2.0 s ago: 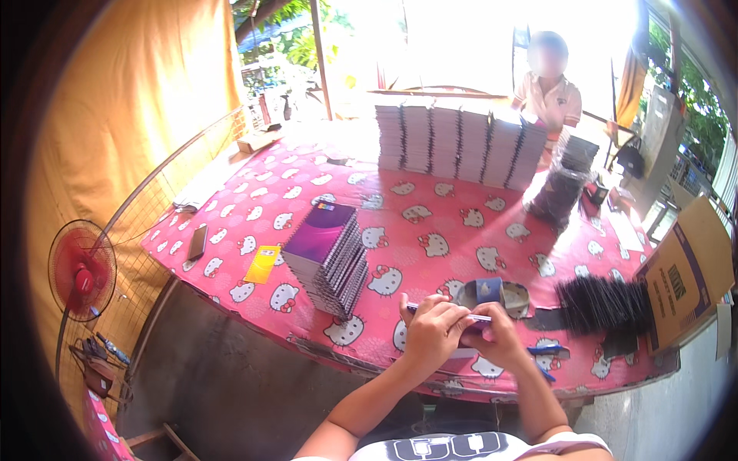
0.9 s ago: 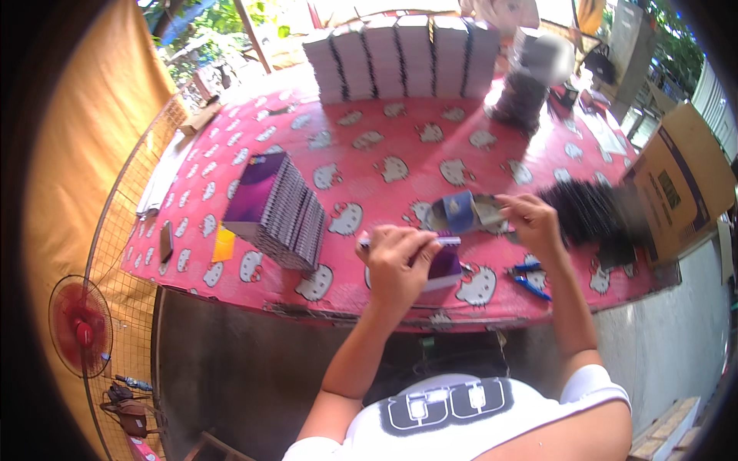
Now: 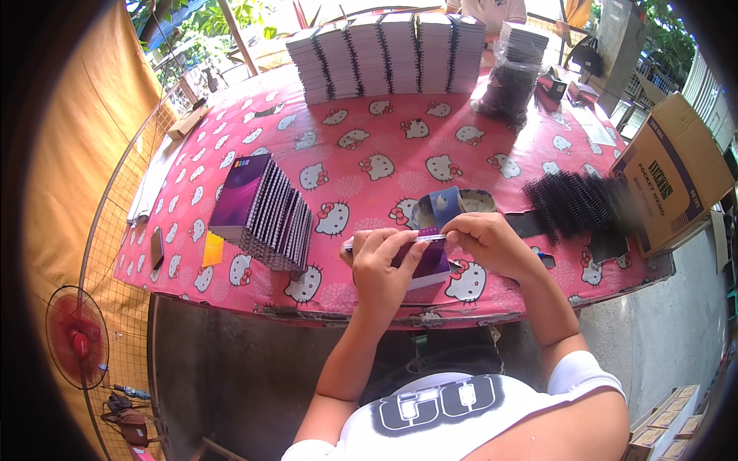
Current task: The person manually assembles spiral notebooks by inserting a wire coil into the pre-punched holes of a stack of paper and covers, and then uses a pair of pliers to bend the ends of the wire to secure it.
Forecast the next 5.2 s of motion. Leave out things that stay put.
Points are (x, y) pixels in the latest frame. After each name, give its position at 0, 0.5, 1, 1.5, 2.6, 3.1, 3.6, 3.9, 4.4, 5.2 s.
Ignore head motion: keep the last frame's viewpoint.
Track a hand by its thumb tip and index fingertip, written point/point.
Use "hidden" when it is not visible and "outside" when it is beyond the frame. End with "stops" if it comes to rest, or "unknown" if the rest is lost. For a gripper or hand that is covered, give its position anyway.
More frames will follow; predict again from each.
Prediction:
purple notebook: (404, 248) (408, 244) (404, 249) (413, 245) (420, 236) (408, 244) (416, 247) (416, 248) (237, 189) (237, 189)
black spiral coil: (470, 234) (463, 235) (457, 240) (473, 240) (441, 222) (421, 227) (438, 246) (439, 247) (255, 187) (255, 187)
blue slide sandal: (453, 209) (453, 209) (453, 209) (454, 207) (440, 183) (461, 212) stops
blue-handled pliers: (540, 258) (540, 258) (540, 258) (540, 258) (540, 258) (540, 258) (461, 289) (456, 289) (509, 256) (513, 256)
left hand: (421, 243)/(411, 234) (420, 245)/(411, 236) (417, 247)/(409, 238) (429, 247)/(420, 236) (397, 230)/(379, 210) (403, 244)/(392, 232) (434, 276)/(428, 270) (431, 275)/(426, 268) (204, 196)/(208, 213) (250, 302)/(236, 273)
right hand: (445, 243)/(446, 230) (437, 243)/(444, 227) (434, 242)/(441, 236) (475, 210)/(471, 191) (454, 211)/(435, 187) (491, 248)/(498, 216) (467, 304)/(475, 272) (460, 299)/(458, 285) (507, 261)/(517, 246) (387, 288)/(374, 284)

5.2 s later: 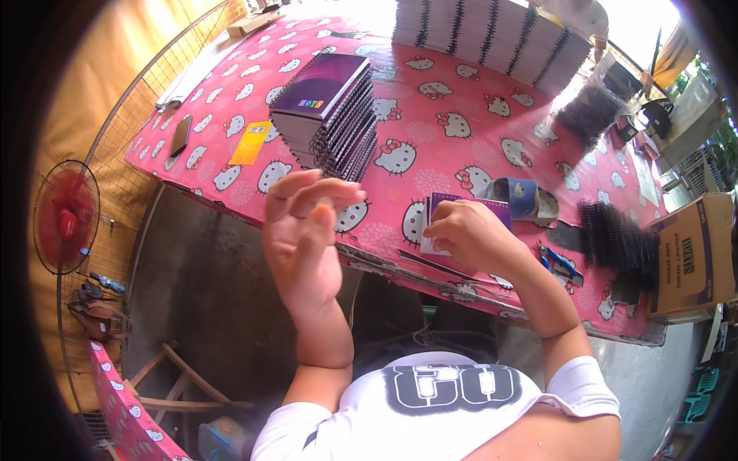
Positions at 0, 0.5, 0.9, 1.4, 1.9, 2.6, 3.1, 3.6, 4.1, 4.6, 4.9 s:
purple notebook: (470, 219) (470, 219) (470, 219) (470, 219) (470, 219) (478, 220) (496, 192) (502, 219) (481, 217) (504, 213) (504, 215)
left hand: (314, 209)/(308, 169) (392, 200)/(389, 179) (395, 200)/(399, 187) (391, 199)/(394, 187) (392, 194)/(396, 183) (416, 240)/(411, 230) (426, 189)/(428, 188) (448, 220)/(457, 188) (484, 219)/(479, 186) (496, 212)/(490, 207) (497, 212)/(493, 207)
right hand: (440, 246)/(428, 237) (440, 249)/(427, 238) (438, 247)/(429, 238) (439, 245)/(434, 233) (442, 243)/(435, 234) (443, 242)/(432, 233) (479, 210)/(475, 192) (508, 239)/(521, 211) (483, 229)/(496, 212) (576, 221)/(587, 218) (587, 213)/(595, 210)

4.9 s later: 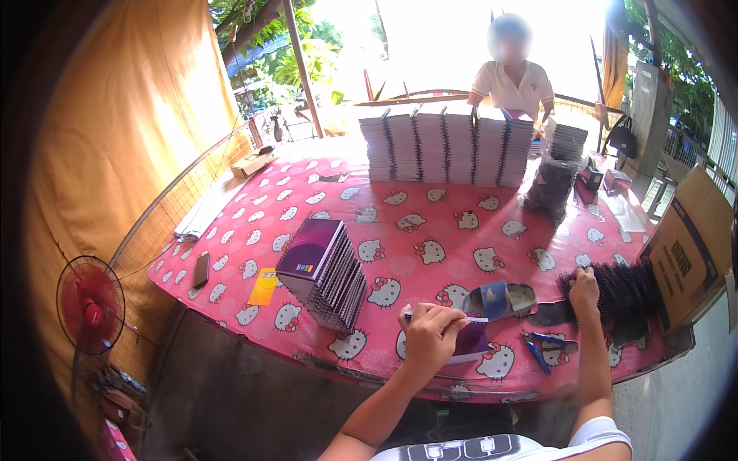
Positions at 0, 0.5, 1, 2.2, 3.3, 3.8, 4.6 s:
black spiral coil: hidden (510, 315) (504, 323) (500, 319) (495, 328) (488, 320) (466, 316)
blue slide sandal: (500, 300) (500, 300) (500, 300) (500, 300) (500, 300) (526, 291) (484, 284)
left hand: (466, 321)/(461, 318) (468, 322)/(460, 315) (470, 324)/(459, 317) (467, 324)/(461, 313) (463, 328)/(462, 316) (471, 326)/(460, 307) (431, 318)/(422, 296)
right hand: (567, 281)/(574, 276) (493, 311)/(495, 307) (483, 327)/(483, 320) (484, 320)/(486, 307) (516, 295)/(516, 285) (521, 299)/(514, 280) (487, 294)/(473, 272)

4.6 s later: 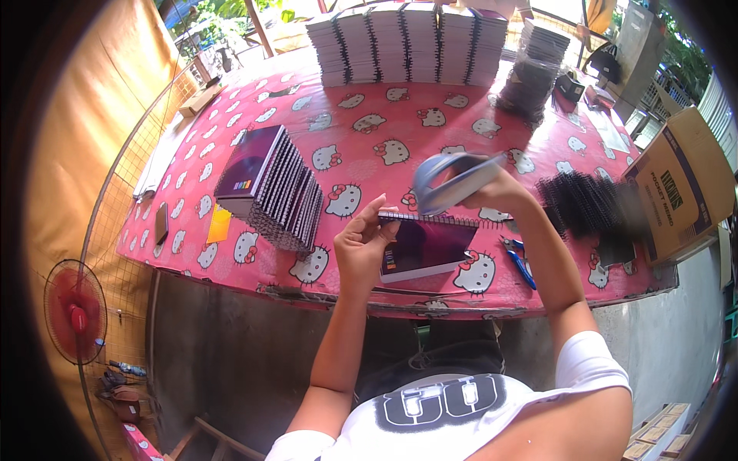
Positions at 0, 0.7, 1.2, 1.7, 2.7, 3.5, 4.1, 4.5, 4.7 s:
purple notebook: (427, 234) (417, 231) (417, 225) (378, 212) (243, 160) stops
purple notebook: (421, 259) (421, 259) (421, 259) (421, 259) (421, 259) (421, 259) (405, 239) (416, 241) (414, 241)
black spiral coil: (438, 219) (437, 231) (437, 225) (408, 204) (263, 158) stops
blue slide sandal: (457, 181) (471, 199) stops
blue-handled pliers: (518, 258) (512, 260) (453, 276) (479, 266) (521, 250) stops
left hand: (397, 223)/(384, 197) (432, 250)/(424, 244) (426, 246)/(423, 240) (387, 223)/(379, 213) (193, 309)/(187, 269) (325, 241)/(321, 222) (375, 242)/(366, 239) (372, 255)/(360, 246) (388, 263)/(372, 251)
right hand: (461, 193)/(443, 167) (505, 274)/(511, 246) (462, 277)/(451, 271) (441, 239)/(440, 201) (399, 278)/(388, 267) (407, 274)/(391, 266) (406, 251)/(387, 244) (395, 273)/(380, 266) (401, 264)/(387, 255)

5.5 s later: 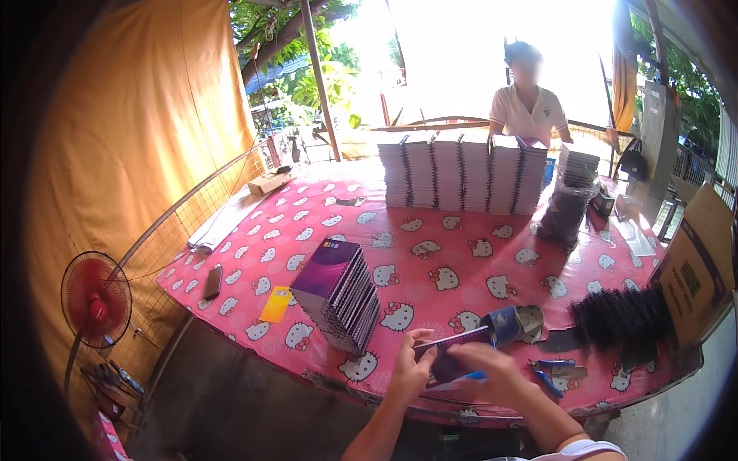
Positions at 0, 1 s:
left hand: (436, 349)/(430, 335) (468, 347)/(467, 343)
right hand: (459, 382)/(457, 358) (567, 313)/(574, 313)

